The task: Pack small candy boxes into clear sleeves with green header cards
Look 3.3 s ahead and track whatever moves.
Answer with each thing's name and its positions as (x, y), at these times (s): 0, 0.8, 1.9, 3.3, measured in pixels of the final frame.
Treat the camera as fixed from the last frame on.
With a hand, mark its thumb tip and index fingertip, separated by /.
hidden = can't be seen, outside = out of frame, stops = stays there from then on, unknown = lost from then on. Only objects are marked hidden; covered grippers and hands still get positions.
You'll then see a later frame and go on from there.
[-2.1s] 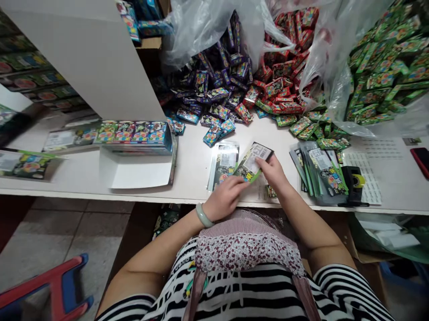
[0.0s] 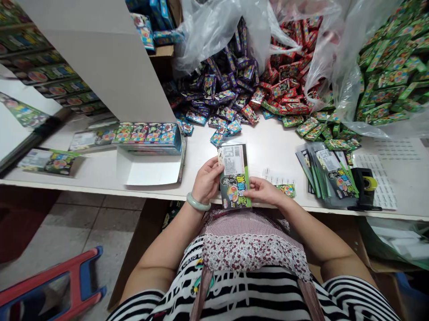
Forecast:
clear sleeve with green and black printed card: (235, 177) (240, 197) (238, 200) (239, 196)
left hand: (226, 165)/(224, 157) (228, 170)/(228, 174) (232, 181)/(229, 176) (234, 174)/(232, 177)
right hand: (241, 197)/(244, 190) (252, 173)/(253, 176) (245, 181)/(247, 183) (235, 171)/(242, 173)

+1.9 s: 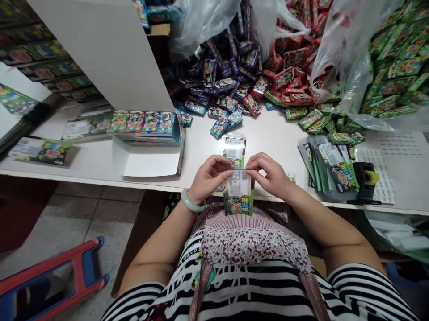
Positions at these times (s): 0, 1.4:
right hand: (247, 172)/(248, 174) (236, 162)/(243, 164)

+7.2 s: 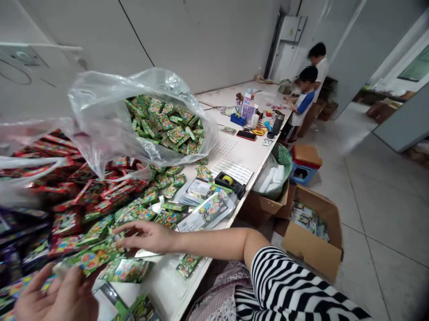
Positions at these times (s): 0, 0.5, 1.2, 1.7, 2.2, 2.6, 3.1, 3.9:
clear sleeve with green and black printed card: (137, 310) (137, 310) (137, 310) (137, 310) (137, 310) (137, 310) (137, 310) outside
small green candy box: (90, 258) (82, 302) outside outside outside outside outside outside
right hand: (105, 255)/(111, 236) (100, 314)/(91, 290) (140, 316)/(143, 308) outside outside outside outside/(149, 316) outside/(131, 316)

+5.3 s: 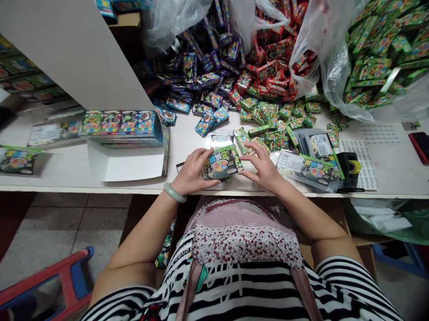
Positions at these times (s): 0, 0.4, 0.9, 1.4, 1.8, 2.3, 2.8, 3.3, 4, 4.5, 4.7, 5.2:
clear sleeve with green and black printed card: (220, 164) (216, 160) (200, 151) (201, 151) (201, 152) (206, 156) (213, 154) (219, 162) (209, 157) (197, 153) (210, 153) (212, 155)
small red candy box: (235, 98) (235, 98) (235, 98) (235, 98) (228, 93) (250, 138) (255, 134) (242, 161) hidden hidden hidden hidden
small purple candy box: hidden hidden hidden hidden hidden (233, 99) (233, 99) (233, 99) (225, 95) (242, 119) (245, 135) (252, 142)
left hand: (221, 180)/(217, 149) (221, 176)/(212, 147) (207, 165)/(193, 140) (208, 166)/(195, 140) (209, 167)/(196, 141) (212, 171)/(200, 144) (217, 171)/(208, 141) (220, 176)/(217, 145) (214, 173)/(203, 143) (206, 169)/(191, 139) (215, 170)/(203, 140) (218, 171)/(207, 141)

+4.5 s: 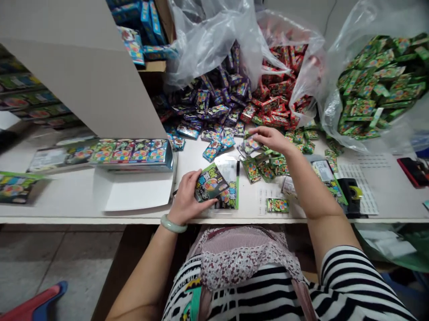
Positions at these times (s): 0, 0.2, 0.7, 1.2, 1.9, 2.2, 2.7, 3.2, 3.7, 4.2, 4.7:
clear sleeve with green and black printed card: (210, 183) (222, 182) (223, 184) (230, 188) (231, 189) (225, 187) (217, 187) (208, 187) (224, 185) (229, 186) (230, 188)
small purple candy box: (251, 147) (253, 161) (259, 167) (257, 185) (251, 185) hidden hidden hidden hidden hidden hidden
small blue candy box: (212, 151) (212, 151) (212, 151) (212, 151) (212, 151) (212, 151) (211, 152) (251, 151) (254, 169) (253, 179) (251, 185)
left hand: (217, 197)/(205, 168) (226, 198)/(216, 169) (229, 199)/(219, 170) (231, 204)/(228, 174) (231, 205)/(227, 176) (227, 202)/(221, 174) (222, 203)/(211, 173) (215, 200)/(202, 171) (226, 200)/(219, 171) (229, 201)/(225, 171) (231, 204)/(228, 173)
right hand: (249, 137)/(247, 134) (259, 153)/(259, 147) (256, 175)/(262, 153) (257, 195)/(249, 172) (250, 202)/(245, 175) (242, 190)/(233, 177) (214, 151)/(218, 139) (255, 154)/(258, 149) (264, 177)/(253, 158) (257, 190)/(248, 167) (256, 194)/(246, 176)

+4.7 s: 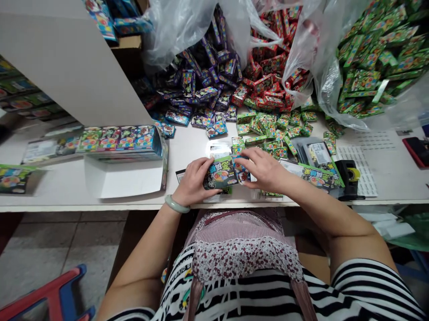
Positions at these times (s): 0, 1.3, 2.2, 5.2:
clear sleeve with green and black printed card: (220, 173) (229, 195) (231, 199) hidden
small blue candy box: (241, 169) (228, 174) (229, 177) hidden
left hand: (221, 189)/(216, 157) (222, 188)/(208, 170) (220, 183)/(218, 177) unknown
right hand: (246, 178)/(234, 159) (242, 178)/(244, 167) (243, 176)/(239, 177) (233, 176)/(236, 172)

